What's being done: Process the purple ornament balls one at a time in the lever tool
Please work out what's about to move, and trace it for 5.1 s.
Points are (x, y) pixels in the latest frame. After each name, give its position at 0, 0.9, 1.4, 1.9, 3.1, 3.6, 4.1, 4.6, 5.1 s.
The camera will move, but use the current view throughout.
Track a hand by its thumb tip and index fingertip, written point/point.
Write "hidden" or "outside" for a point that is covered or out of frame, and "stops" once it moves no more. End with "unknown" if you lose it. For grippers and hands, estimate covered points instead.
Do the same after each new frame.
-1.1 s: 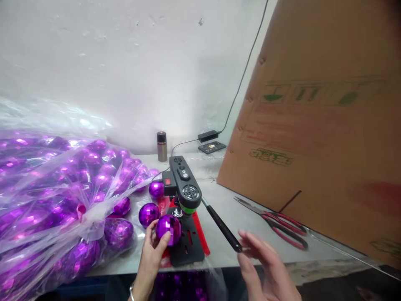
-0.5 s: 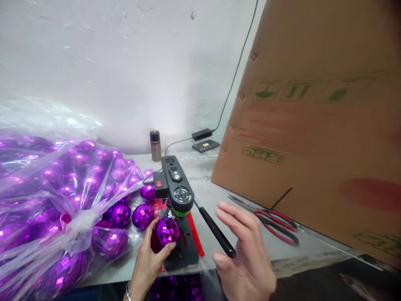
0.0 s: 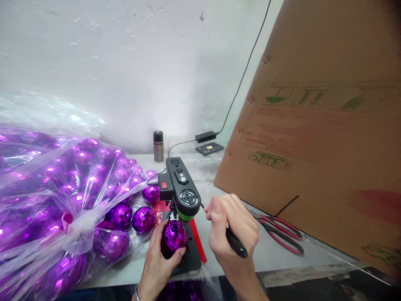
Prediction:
purple faceted ornament ball: (175, 237) (182, 239) (183, 242) (184, 241) (184, 241) hidden hidden hidden hidden
purple faceted ornament ball: (143, 220) (143, 220) (143, 220) (143, 220) (143, 220) (143, 220) (143, 217) (147, 217) (171, 235)
left hand: (179, 243)/(167, 220) (191, 250)/(176, 221) stops
right hand: (214, 200)/(210, 224) (226, 235)/(216, 247) (226, 236)/(215, 262) (228, 236)/(214, 264) unknown

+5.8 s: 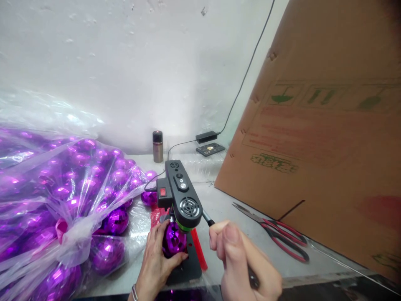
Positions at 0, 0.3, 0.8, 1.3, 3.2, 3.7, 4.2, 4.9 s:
purple faceted ornament ball: (175, 237) (180, 244) (181, 244) (182, 243) (181, 243) (177, 244) outside hidden
left hand: (178, 251)/(169, 221) (185, 257)/(175, 226) (187, 256)/(176, 226) (189, 256)/(177, 227) (188, 253)/(177, 228) (185, 255)/(171, 227) outside (146, 194)/(146, 193)
right hand: (224, 224)/(217, 261) (224, 228)/(218, 265) (229, 233)/(216, 262) (227, 244)/(218, 284) (228, 258)/(213, 286) (229, 224)/(216, 264) (228, 236)/(215, 271) (225, 233)/(212, 267)

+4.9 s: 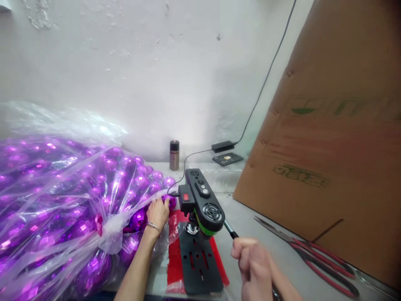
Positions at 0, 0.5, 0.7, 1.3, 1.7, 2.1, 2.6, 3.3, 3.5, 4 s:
purple faceted ornament ball: (169, 201) (168, 211) (168, 217) (190, 253) (194, 253) (197, 253) (182, 244) (199, 249) (200, 252) (200, 253)
right hand: (250, 240)/(238, 274) (251, 242)/(237, 274) (247, 241)/(238, 270) (245, 234)/(243, 269) (247, 234)/(246, 270) (245, 232)/(245, 269) (247, 232)/(246, 269) (246, 236)/(249, 272) (247, 235)/(249, 272) (249, 242)/(243, 274)

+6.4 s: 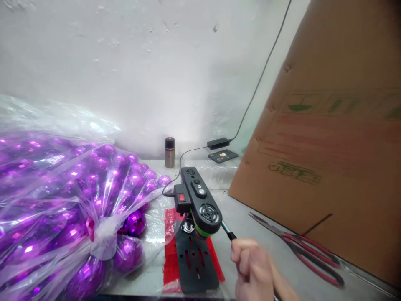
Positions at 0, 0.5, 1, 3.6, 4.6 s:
purple faceted ornament ball: (134, 223) (136, 219) hidden (197, 252) (197, 251)

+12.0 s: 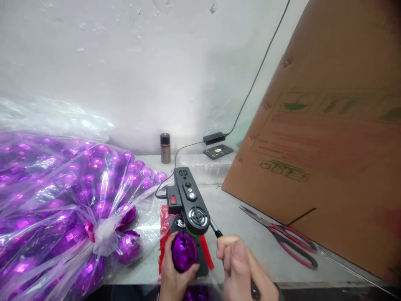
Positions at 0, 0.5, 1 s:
left hand: (192, 262)/(174, 237) (152, 246)/(160, 239) (128, 206)/(128, 203)

